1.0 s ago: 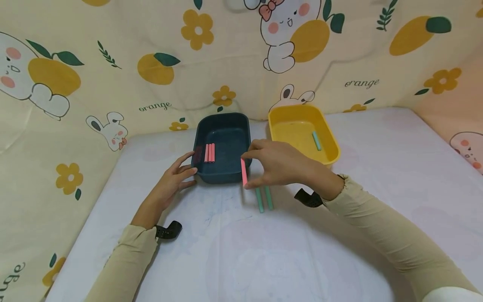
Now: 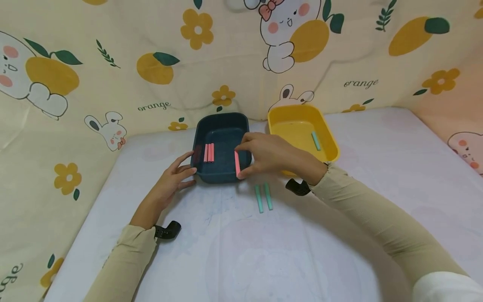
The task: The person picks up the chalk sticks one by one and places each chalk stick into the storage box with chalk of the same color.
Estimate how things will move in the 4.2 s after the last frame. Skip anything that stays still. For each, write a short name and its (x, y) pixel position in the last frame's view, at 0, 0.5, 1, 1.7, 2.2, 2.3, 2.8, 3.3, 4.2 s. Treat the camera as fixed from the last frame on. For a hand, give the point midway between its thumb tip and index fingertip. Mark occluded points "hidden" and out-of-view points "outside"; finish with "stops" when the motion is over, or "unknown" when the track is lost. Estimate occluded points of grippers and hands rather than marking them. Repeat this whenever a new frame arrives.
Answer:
pink chalk stick: (237, 164) (233, 162) (228, 159) (225, 157) (223, 156) (222, 155) (219, 155) (218, 151) (216, 152)
right hand: (242, 165) (238, 163) (233, 160) (230, 158) (226, 157) (226, 155) (223, 156) (221, 152) (218, 150)

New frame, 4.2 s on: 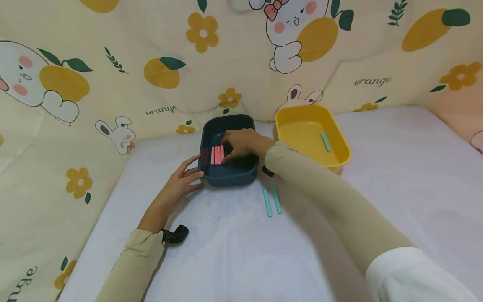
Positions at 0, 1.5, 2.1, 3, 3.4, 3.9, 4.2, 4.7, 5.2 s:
left hand: (205, 163) (205, 163) (205, 163) (206, 164) (205, 163) (206, 162) (205, 163) (191, 148) (269, 198)
right hand: (225, 153) (223, 147) (280, 157) (333, 151) stops

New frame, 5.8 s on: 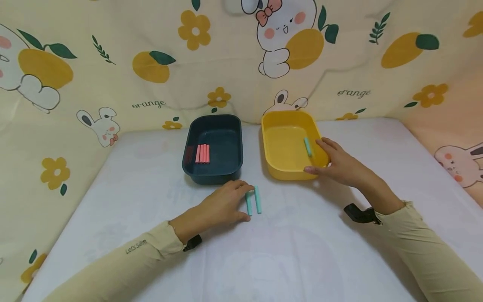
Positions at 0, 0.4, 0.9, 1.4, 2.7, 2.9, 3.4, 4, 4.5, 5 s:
mint green chalk stick: (248, 203) (249, 203) (265, 181) (270, 169) (284, 152) (288, 152) (299, 148) (303, 148) stops
left hand: (256, 204) (256, 204) (272, 181) (275, 169) (290, 153) (292, 152) (304, 148) (310, 147) (311, 146) (280, 165)

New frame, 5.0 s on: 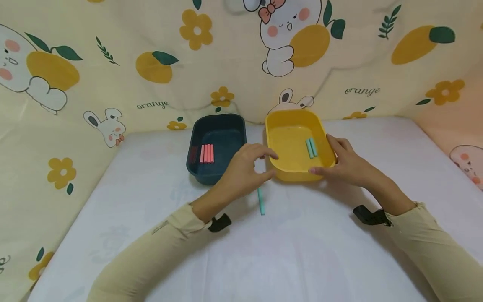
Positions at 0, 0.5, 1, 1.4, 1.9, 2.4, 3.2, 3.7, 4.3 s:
mint green chalk stick: (261, 201) (260, 199) (260, 201) (264, 198) (274, 173) (287, 146) (300, 147) stops
left hand: (283, 166) (269, 200) (266, 201) (270, 198) (279, 174) (291, 148) (304, 150) (308, 151) (304, 143)

